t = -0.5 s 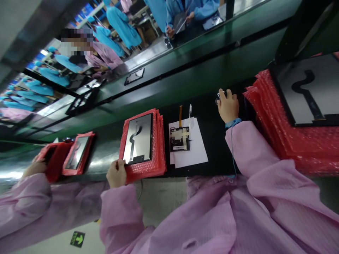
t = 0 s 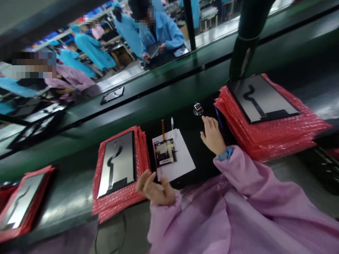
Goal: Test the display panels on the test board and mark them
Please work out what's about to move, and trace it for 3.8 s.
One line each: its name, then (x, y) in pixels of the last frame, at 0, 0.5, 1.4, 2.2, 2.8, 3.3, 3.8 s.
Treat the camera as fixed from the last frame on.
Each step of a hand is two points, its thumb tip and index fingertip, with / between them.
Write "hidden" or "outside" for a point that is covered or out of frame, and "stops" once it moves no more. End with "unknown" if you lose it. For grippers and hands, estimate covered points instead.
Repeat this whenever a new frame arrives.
display panel on red bubble-wrap sleeve: (262, 99) (260, 100) (206, 140) (204, 136) stops
left hand: (162, 176)/(154, 176) (239, 140)/(240, 134) (202, 158)/(198, 155) (178, 164)/(159, 160) (175, 163)/(157, 157) (172, 160)/(158, 155) (175, 158)/(156, 153)
right hand: (204, 131)/(202, 116) (261, 131)/(256, 132) (234, 155)/(237, 142) (221, 151)/(223, 138) (187, 185)/(181, 163) (182, 184)/(179, 160) (186, 185)/(180, 167)

